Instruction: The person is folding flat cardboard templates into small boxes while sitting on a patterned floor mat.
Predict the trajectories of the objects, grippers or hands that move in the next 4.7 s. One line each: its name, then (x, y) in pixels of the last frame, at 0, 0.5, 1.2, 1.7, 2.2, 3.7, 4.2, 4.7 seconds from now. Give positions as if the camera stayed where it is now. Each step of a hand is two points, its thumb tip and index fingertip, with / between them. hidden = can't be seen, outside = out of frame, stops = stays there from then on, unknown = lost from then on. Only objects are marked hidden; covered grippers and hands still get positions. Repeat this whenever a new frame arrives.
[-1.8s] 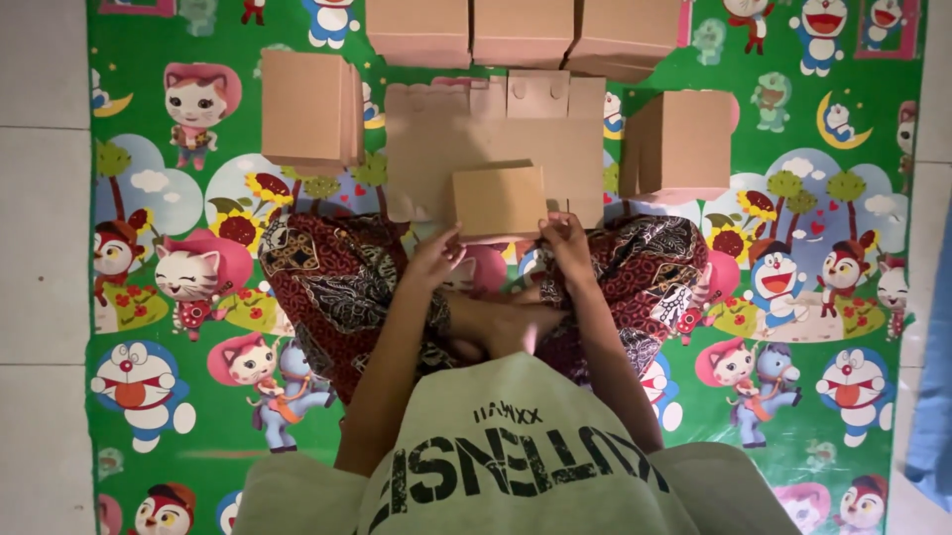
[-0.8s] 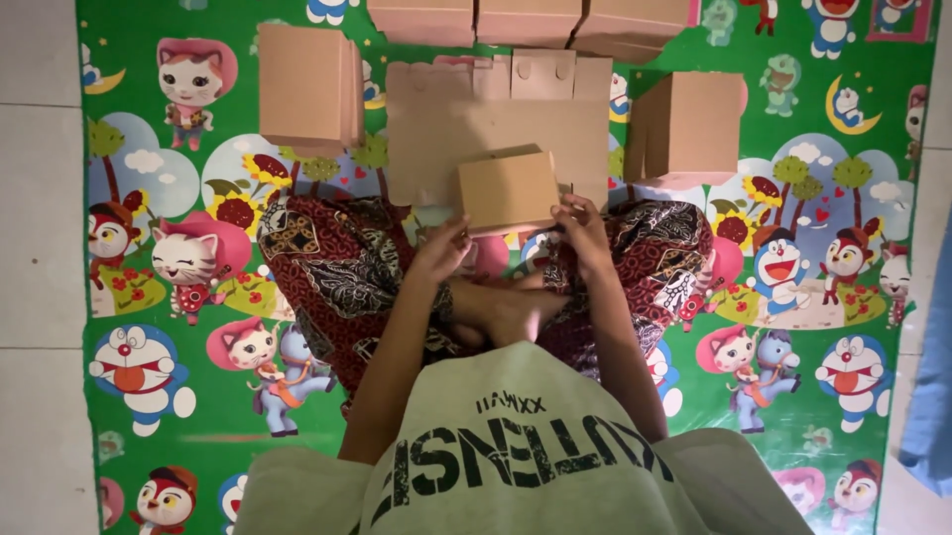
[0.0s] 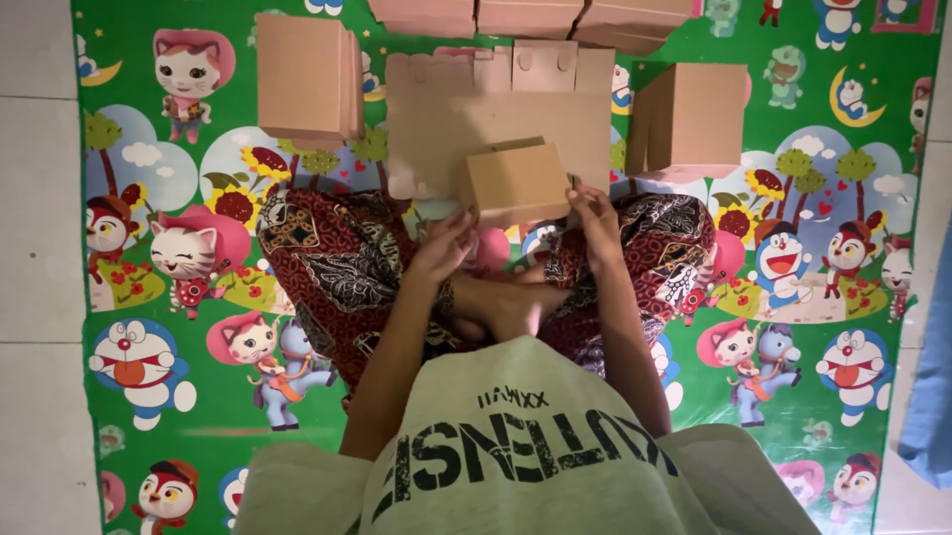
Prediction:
small folded cardboard box: (516, 183) (519, 189) (514, 189) (513, 192) (513, 191) (296, 76) (299, 62) (297, 59)
left hand: (468, 218)/(466, 209) (477, 206)/(474, 203) (482, 211)/(468, 207) (485, 214)/(465, 204) (480, 213)/(466, 206) (314, 119)/(332, 146) (319, 106)/(338, 135) (305, 104)/(343, 131)
right hand: (569, 193)/(576, 189) (572, 204)/(580, 195) (558, 208)/(559, 195) (558, 212)/(557, 199) (555, 206)/(558, 199) (548, 235)/(549, 217) (544, 243)/(539, 222) (546, 233)/(538, 209)

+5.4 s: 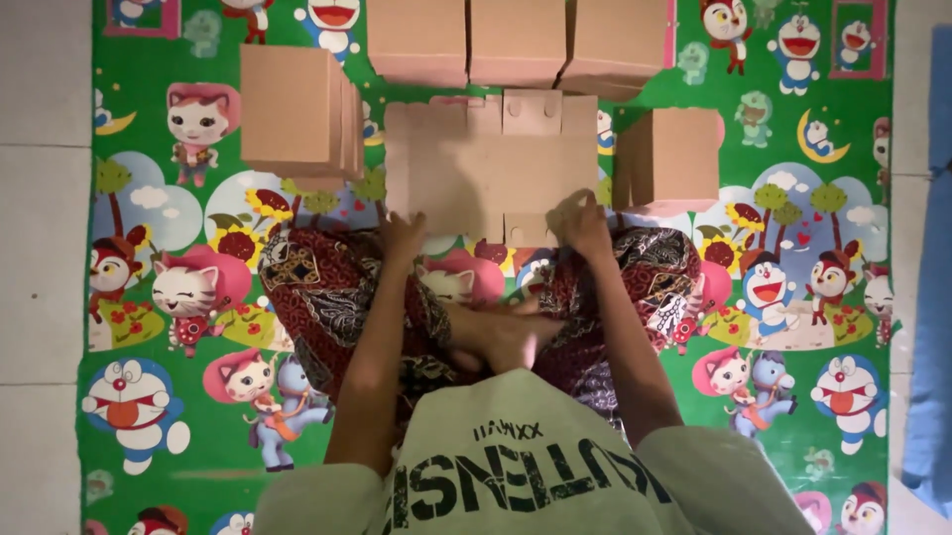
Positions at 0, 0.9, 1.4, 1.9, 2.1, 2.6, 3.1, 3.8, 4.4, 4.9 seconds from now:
flat die-cut cardboard template: (492, 169) (491, 185) (489, 192) (490, 192) (484, 190) (472, 195) (460, 188) (455, 194) (454, 187) (463, 186)
left hand: (427, 211)/(388, 207) (422, 231)/(392, 211) (422, 242)/(388, 203) (422, 239)/(389, 217) (423, 239)/(388, 219) (427, 244)/(386, 221) (426, 237)/(394, 219) (422, 241)/(391, 218) (422, 238)/(391, 210) (432, 245)/(401, 204)
right hand: (562, 217)/(579, 192) (543, 160)/(550, 129) (538, 211)/(557, 210) (550, 233)/(565, 203) (534, 233)/(559, 199) (528, 244)/(541, 220) (452, 265)/(462, 217) (458, 191)/(448, 160) (494, 185)/(497, 174) (446, 224)/(483, 181)

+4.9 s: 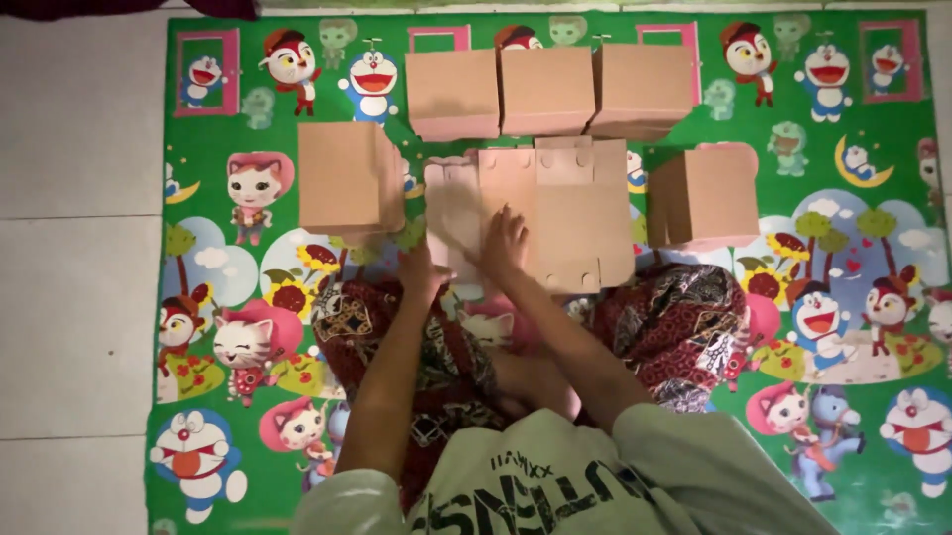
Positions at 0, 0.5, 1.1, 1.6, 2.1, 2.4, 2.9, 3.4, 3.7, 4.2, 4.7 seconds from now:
flat die-cut cardboard template: (482, 217) (502, 210) (509, 215) (517, 197) (516, 219) (516, 215) (513, 219) (520, 213) (539, 211) (542, 211) (545, 225)
left hand: (455, 275)/(424, 237) (465, 277)/(445, 227) (448, 272)/(460, 217) (453, 245)/(460, 191) (456, 200)/(461, 181) (456, 272)/(460, 213) (473, 258)/(437, 243) (484, 234)/(467, 230) (522, 233)/(508, 204) (562, 236)/(532, 199) (532, 248)/(533, 182)
right hand: (467, 254)/(501, 211) (561, 221)/(571, 207) (566, 211)/(577, 207) (573, 225)/(573, 192) (572, 266)/(575, 208) (568, 265)/(579, 204) (577, 248)/(574, 202) (573, 253)/(572, 200) (569, 255)/(575, 198) (566, 255)/(561, 196) (572, 275)/(557, 216)

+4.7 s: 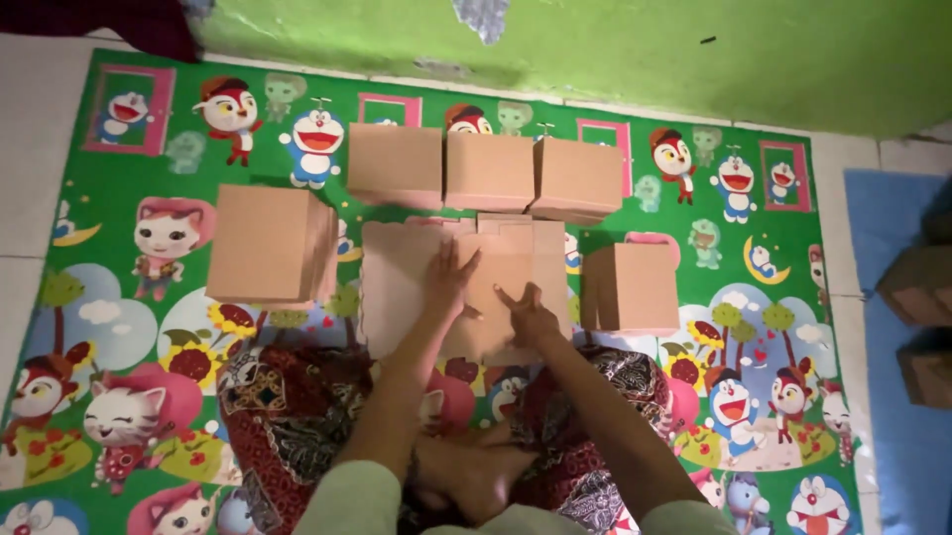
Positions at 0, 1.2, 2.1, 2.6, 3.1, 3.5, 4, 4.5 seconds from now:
flat die-cut cardboard template: (488, 291) (499, 265) (461, 259) (449, 251) (452, 249) (455, 247) stops
left hand: (474, 314)/(478, 249) (459, 312)/(445, 294) (422, 306)/(425, 303) (479, 295)/(470, 289) (473, 296)/(466, 272) (461, 277)/(446, 263) (465, 313)/(460, 280) (474, 334)/(473, 286)
right hand: (512, 344)/(499, 284) (557, 314)/(558, 291) (577, 311)/(563, 302) (561, 298)/(565, 299) (525, 303)/(551, 272) (504, 312)/(507, 284) (474, 308)/(474, 274) (487, 311)/(488, 289)

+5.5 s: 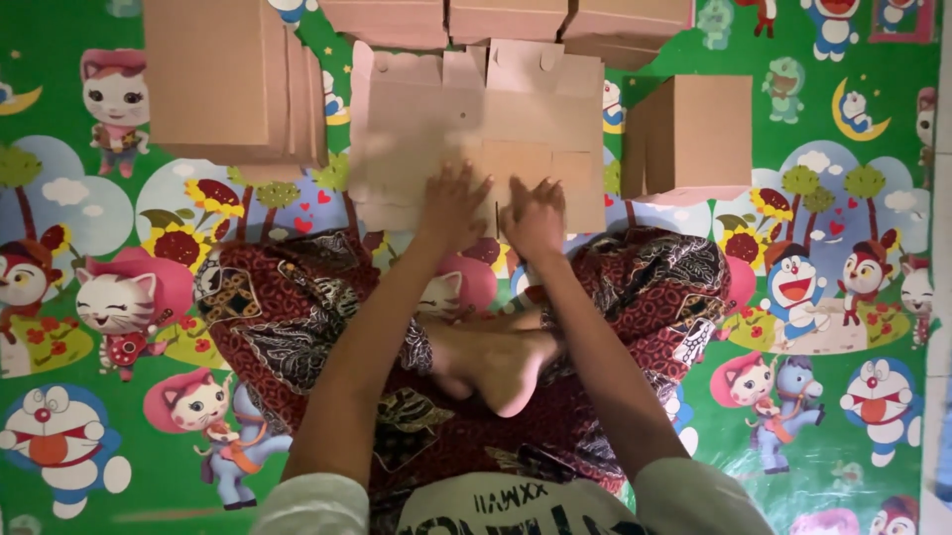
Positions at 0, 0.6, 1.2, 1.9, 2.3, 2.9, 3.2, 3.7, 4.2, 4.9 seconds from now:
flat die-cut cardboard template: (476, 131) (478, 138) (482, 147) (484, 149) (485, 147) (481, 143) (482, 137) (485, 144) (488, 132) (487, 126)
left hand: (491, 223)/(488, 178) (509, 247)/(499, 190) (428, 235)/(429, 203) (377, 199)/(379, 200) (364, 178)/(365, 162) (385, 214)/(385, 185) (391, 218)/(386, 188) (401, 203)/(411, 172) (405, 214)/(402, 176) (410, 193)/(412, 175)
right hand: (510, 200)/(513, 178) (549, 206)/(556, 189) (541, 219)/(544, 186) (454, 232)/(446, 182) (459, 226)/(456, 173) (442, 221)/(460, 191) (453, 204)/(457, 185) (446, 180)/(458, 172) (441, 160)/(444, 134) (431, 229)/(417, 190)

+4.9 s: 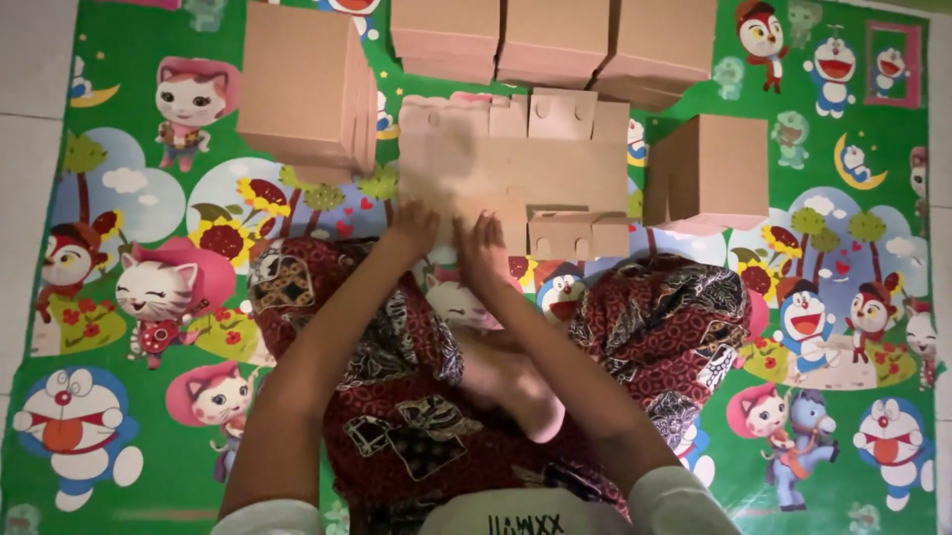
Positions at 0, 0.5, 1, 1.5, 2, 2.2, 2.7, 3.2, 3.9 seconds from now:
flat die-cut cardboard template: (513, 166) (506, 193) (491, 168) (508, 171) (504, 188) (497, 193) (496, 180) (493, 193) (506, 183)
left hand: (435, 225)/(437, 210) (440, 258)/(438, 236) (401, 268)/(411, 196) (424, 224)/(423, 183) (542, 171)/(543, 112) (545, 162)/(540, 112) (559, 174)/(556, 148) (540, 214)/(527, 208) (551, 211)/(544, 203)
right hand: (460, 253)/(453, 215) (448, 286)/(448, 250) (571, 228)/(568, 218) (571, 237)/(565, 226) (584, 163)/(582, 117) (581, 185)/(583, 136) (580, 194)/(583, 156) (568, 188)/(571, 173) (531, 168)/(532, 168)

